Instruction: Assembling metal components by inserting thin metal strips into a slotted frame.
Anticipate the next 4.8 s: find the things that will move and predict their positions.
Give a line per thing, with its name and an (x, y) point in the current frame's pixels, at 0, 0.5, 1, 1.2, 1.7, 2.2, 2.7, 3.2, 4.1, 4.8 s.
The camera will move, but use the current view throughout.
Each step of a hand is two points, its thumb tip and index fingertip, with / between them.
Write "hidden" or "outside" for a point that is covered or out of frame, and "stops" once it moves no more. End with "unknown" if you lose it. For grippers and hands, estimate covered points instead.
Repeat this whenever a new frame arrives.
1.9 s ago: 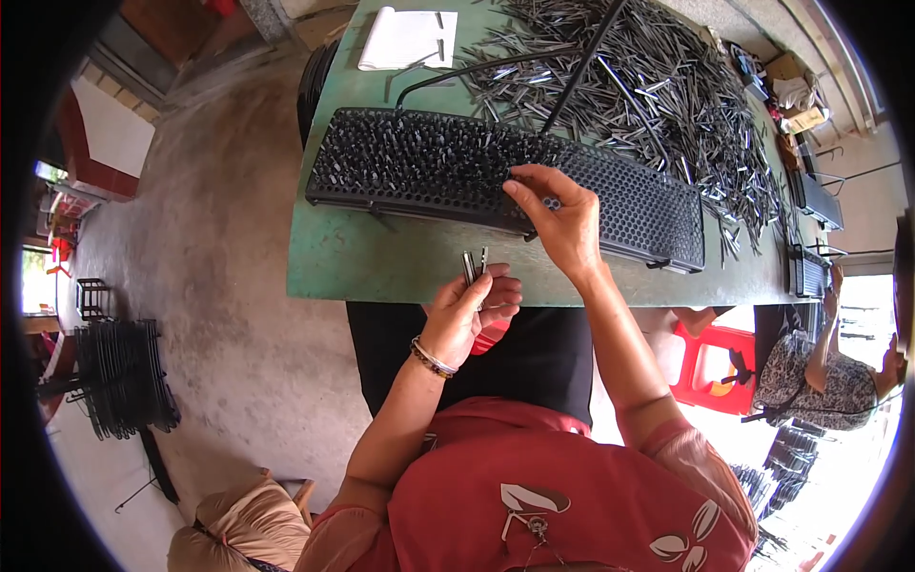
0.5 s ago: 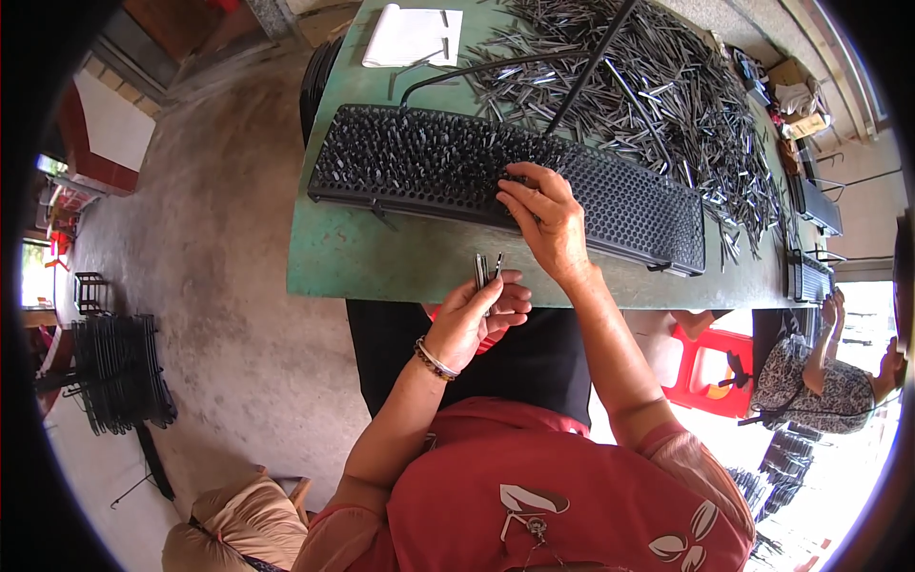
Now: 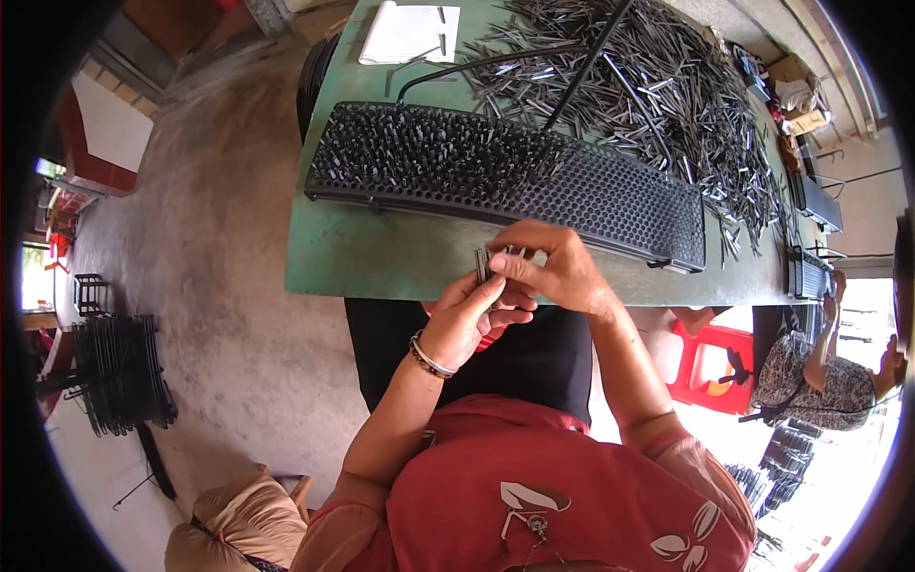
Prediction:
small bunch of thin metal strips: (485, 267) (482, 267) (483, 270) (484, 270) (483, 271) (489, 273) (491, 272) (488, 270) (509, 271) (560, 255)
thin metal strip: (505, 259) (515, 250) (521, 184) (519, 183) (514, 190) (520, 190) (526, 195) (519, 187) hidden hidden
left hand: (495, 275)/(522, 274) (497, 277)/(519, 272) (498, 281)/(520, 275) (498, 281)/(520, 275) (497, 281)/(519, 276) (502, 284)/(524, 278) (506, 284)/(527, 280) (497, 282)/(518, 271) (502, 264)/(538, 267) (526, 266)/(533, 262)
right hand: (506, 248)/(504, 240) (529, 240)/(525, 236) (523, 194)/(527, 180) (521, 194)/(524, 180) (517, 203)/(520, 185) (523, 207)/(524, 191) (541, 203)/(539, 186) (525, 207)/(526, 191) (542, 302)/(530, 280) (569, 261)/(566, 248)

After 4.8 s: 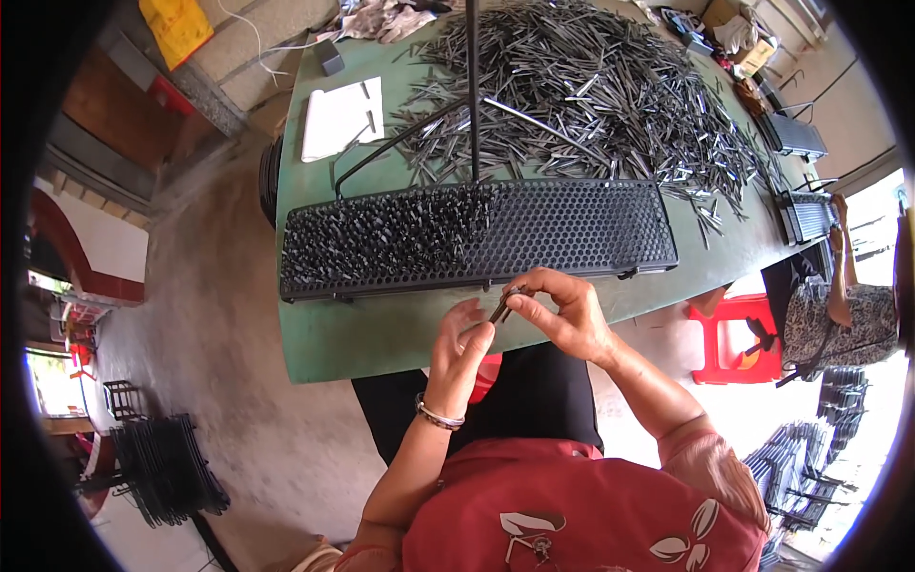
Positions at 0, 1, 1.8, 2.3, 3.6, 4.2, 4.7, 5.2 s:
black perforated rack with rod handle: (479, 233) (479, 233) (479, 233) (479, 233) (480, 236) (474, 245) (446, 279) (446, 279)
small bunch of thin metal strips: (505, 305) (550, 229) (529, 171) (526, 180) hidden hidden hidden hidden
left hand: (480, 322)/(492, 312) (523, 294)/(516, 277) (519, 306)/(524, 295) (517, 309)/(522, 299) (403, 286)/(406, 291) (377, 290)/(380, 298) (532, 199)/(531, 176) (557, 71)/(544, 58)
right hand: (514, 309)/(511, 295) (553, 237)/(554, 226) (532, 177)/(532, 165) (531, 184)/(531, 174) (662, 222)/(666, 220) (644, 242)/(648, 236) (674, 236)/(674, 235) (676, 245)/(674, 242)

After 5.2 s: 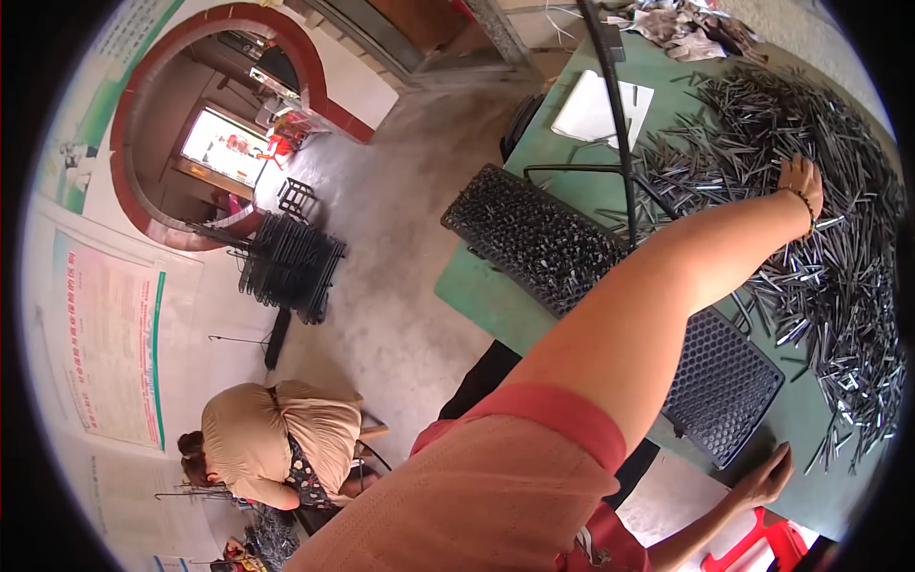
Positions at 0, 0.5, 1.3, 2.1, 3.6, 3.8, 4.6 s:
thick bundle of thin metal strips: hidden hidden hidden hidden (813, 195) (816, 164) (799, 157)
left hand: (807, 183)/(802, 159) (795, 187)/(791, 131) (792, 202)/(802, 155) (792, 195)/(808, 155) (799, 196)/(802, 181) (802, 183)/(795, 172) (819, 154)/(817, 158)
right hand: (785, 445)/(788, 440) (779, 454)/(782, 450) (771, 463)/(771, 461) unknown

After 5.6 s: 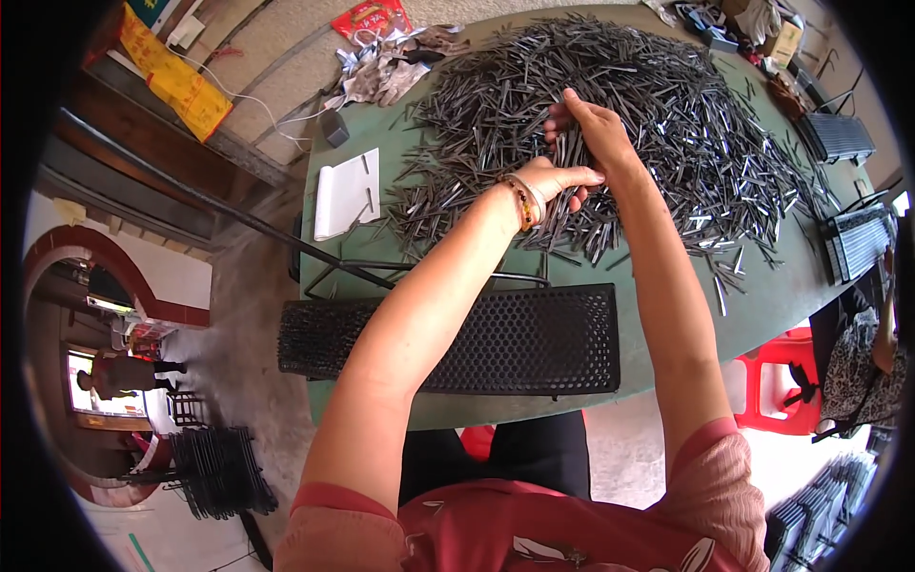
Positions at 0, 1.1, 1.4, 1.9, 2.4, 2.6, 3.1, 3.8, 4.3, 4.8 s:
thick bundle of thin metal strips: (570, 164) (542, 122) (538, 134) (546, 125) (557, 159) (552, 149) (553, 198) (476, 434) (420, 443) (400, 422)
left hand: (600, 176)/(595, 182) (570, 122)/(561, 121) (562, 112)/(549, 118) (565, 108)/(554, 115) (514, 115)/(531, 127) (511, 107)/(520, 114) (578, 161)/(581, 172) (489, 414)/(501, 421) (428, 428)/(440, 435) (406, 413)/(413, 410)
right hand: (568, 91)/(553, 113) (568, 134)/(546, 128) (565, 141)/(545, 134) (570, 136)/(554, 132) (583, 153)/(564, 149) (579, 143)/(559, 144) (603, 133)/(549, 146) (469, 371)/(454, 361) (402, 390)/(397, 381) (417, 368)/(409, 357)

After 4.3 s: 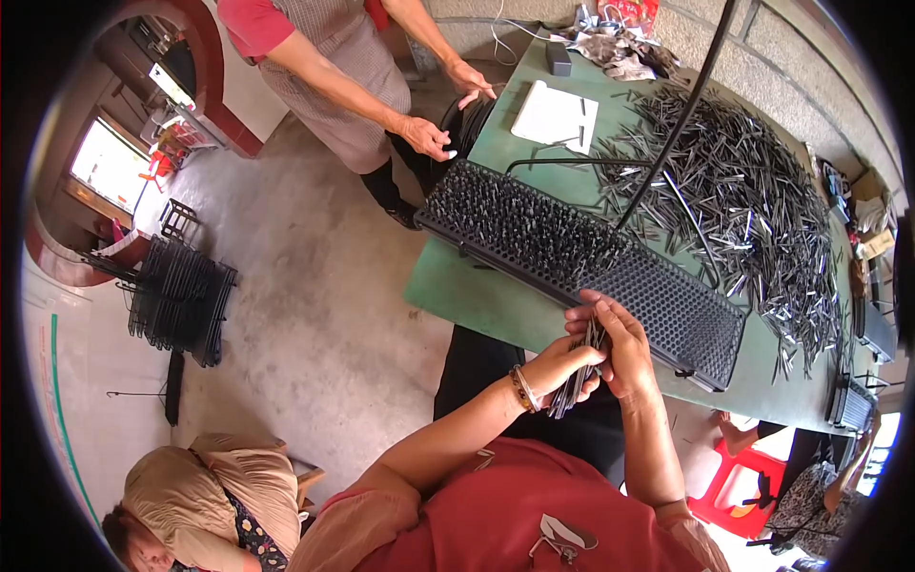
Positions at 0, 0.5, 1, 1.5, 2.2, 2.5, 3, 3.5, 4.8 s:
thick bundle of thin metal strips: (579, 365) (572, 335) (584, 319) (585, 323) (585, 324) (586, 323) (596, 331) (583, 302) (567, 288)
left hand: (602, 352)/(606, 364) (590, 328)/(592, 329) (601, 305)/(599, 300) (600, 308)/(600, 306) (595, 304)/(599, 307) (586, 296)/(592, 299) (623, 337)/(619, 303) (612, 305)/(591, 261) (601, 316)/(570, 257)
right hand: (603, 303)/(584, 295) (623, 291)/(598, 281) (622, 315)/(603, 313) (610, 313)/(593, 310) (619, 308)/(601, 308) (627, 306)/(609, 304) (626, 292)/(614, 295) (628, 286)/(613, 285) (606, 273)/(581, 271)

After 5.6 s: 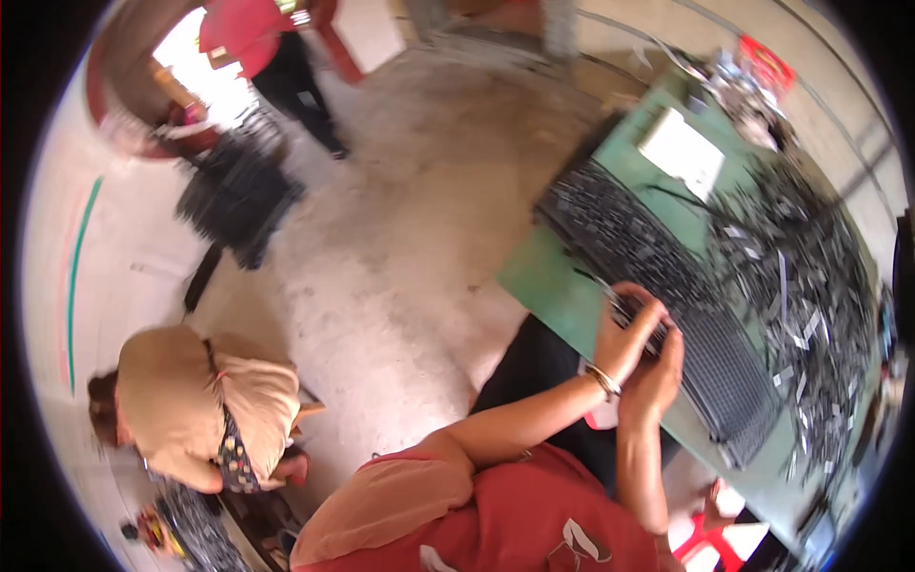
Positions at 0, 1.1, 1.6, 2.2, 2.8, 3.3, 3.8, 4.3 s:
thick bundle of thin metal strips: (639, 323) (647, 419) (644, 409) (640, 408) (658, 408) (649, 406) (644, 394) (640, 395)
thin metal strip: hidden (678, 392) (735, 294) (723, 294) hidden hidden hidden hidden
thin metal strip: hidden hidden hidden hidden hidden (696, 373) (673, 388) (724, 350)
left hand: (657, 307)/(647, 296) (670, 427)/(674, 422) (668, 409)/(673, 404) (666, 408)/(670, 409) (677, 417)/(678, 413) (667, 411)/(674, 405) (669, 382)/(666, 384) (663, 378)/(665, 379)
right hand: (677, 335)/(663, 315) (693, 380)/(677, 381) (739, 306)/(745, 296) (720, 307)/(725, 297) (687, 380)/(680, 378) (714, 357)/(703, 360) (689, 364)/(679, 372) (741, 337)/(735, 336)

